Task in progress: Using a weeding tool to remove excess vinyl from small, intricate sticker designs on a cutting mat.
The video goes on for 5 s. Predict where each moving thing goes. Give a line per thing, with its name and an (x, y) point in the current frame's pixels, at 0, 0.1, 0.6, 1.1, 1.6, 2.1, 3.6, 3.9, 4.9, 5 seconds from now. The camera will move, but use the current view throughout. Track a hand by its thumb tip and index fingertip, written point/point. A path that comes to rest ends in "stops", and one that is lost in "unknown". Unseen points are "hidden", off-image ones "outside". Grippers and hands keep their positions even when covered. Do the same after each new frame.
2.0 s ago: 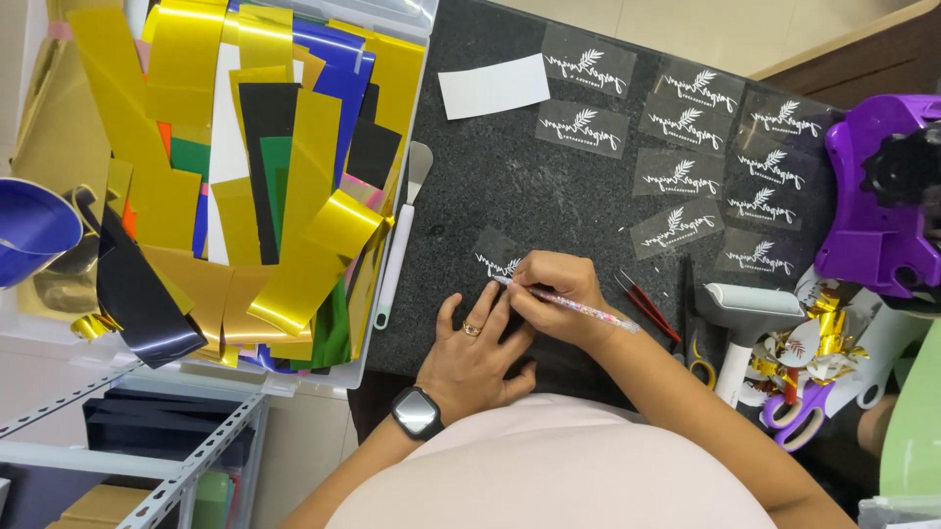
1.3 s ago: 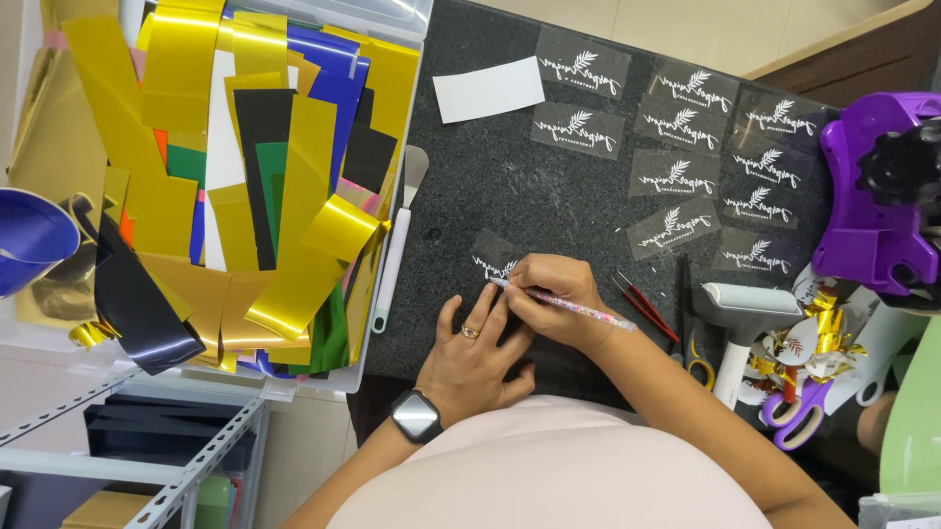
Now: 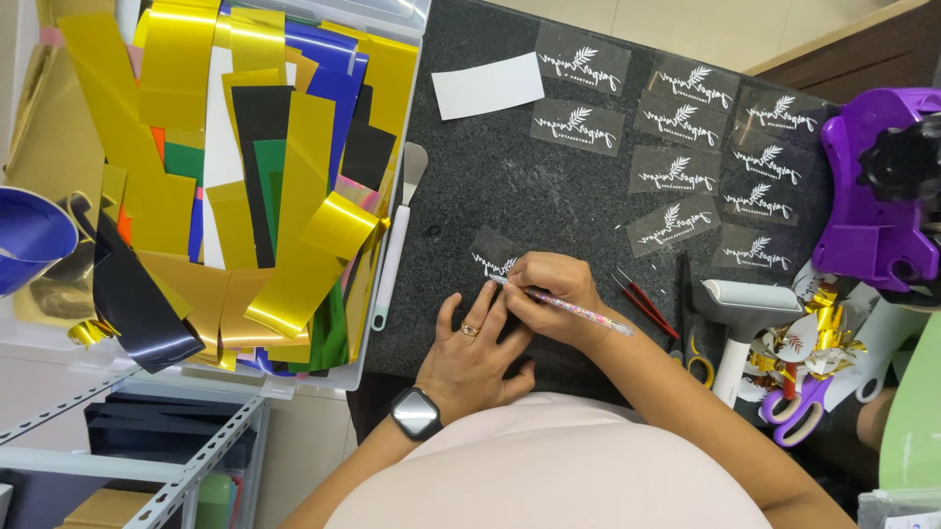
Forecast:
pink patterned weeding pen: (562, 304) (562, 304) (561, 305) (591, 254) (621, 265) (569, 283) (619, 237) (569, 275) (587, 287) (587, 287)
clear sticker sheet with white lettering: (497, 259) (497, 259) (497, 259) (511, 276) (510, 276) (498, 264) (510, 275) (501, 267) (512, 277) (512, 277)
right hand: (504, 280)/(517, 296) (504, 280)/(516, 295) (504, 279)/(516, 294) (534, 251)/(542, 256) (590, 251)/(567, 281) (509, 273)/(511, 274) (553, 235)/(555, 229) (509, 272)/(514, 268) (638, 317)/(655, 293) (641, 310)/(651, 297)

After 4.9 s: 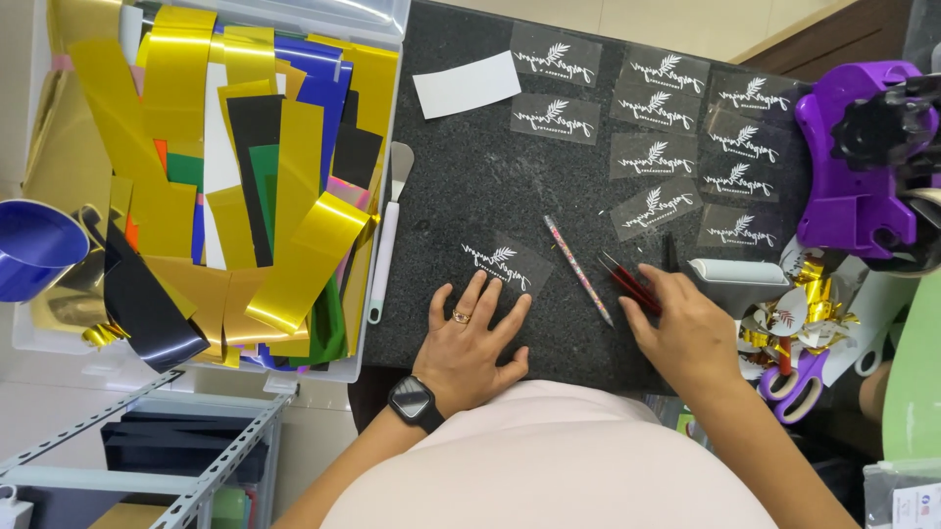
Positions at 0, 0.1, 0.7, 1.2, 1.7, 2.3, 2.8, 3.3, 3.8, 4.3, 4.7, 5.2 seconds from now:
pink patterned weeding pen: (578, 270) (578, 270) (578, 270) (578, 270) (578, 270) (569, 265) (594, 279) (579, 300) (578, 301) (579, 298) (580, 297) (603, 295)
red tweezers: (629, 282) (631, 282) (512, 259) (508, 260) (627, 253) (627, 278) (631, 288) stops
right hand: (630, 297)/(644, 272) (632, 290)/(640, 276) (521, 253)/(520, 245) (516, 252)/(518, 250) (637, 263)/(643, 249) (591, 308)/(606, 303) (529, 271)/(534, 267) (512, 279)/(520, 283) (512, 279)/(520, 284) (511, 279)/(521, 283) (511, 280)/(521, 282) (533, 288)/(537, 282)

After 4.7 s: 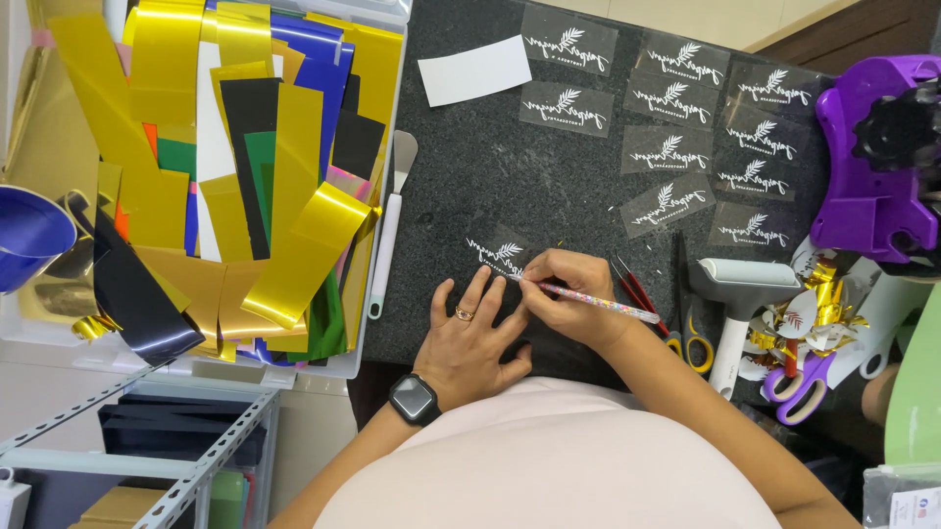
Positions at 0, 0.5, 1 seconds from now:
pink patterned weeding pen: (587, 298) (611, 297) (600, 326)
left hand: (528, 351)/(529, 307) (527, 343)/(525, 300) (512, 319)/(506, 311)
right hand: (516, 279)/(526, 282) (538, 289)/(543, 282) (531, 320)/(531, 320)

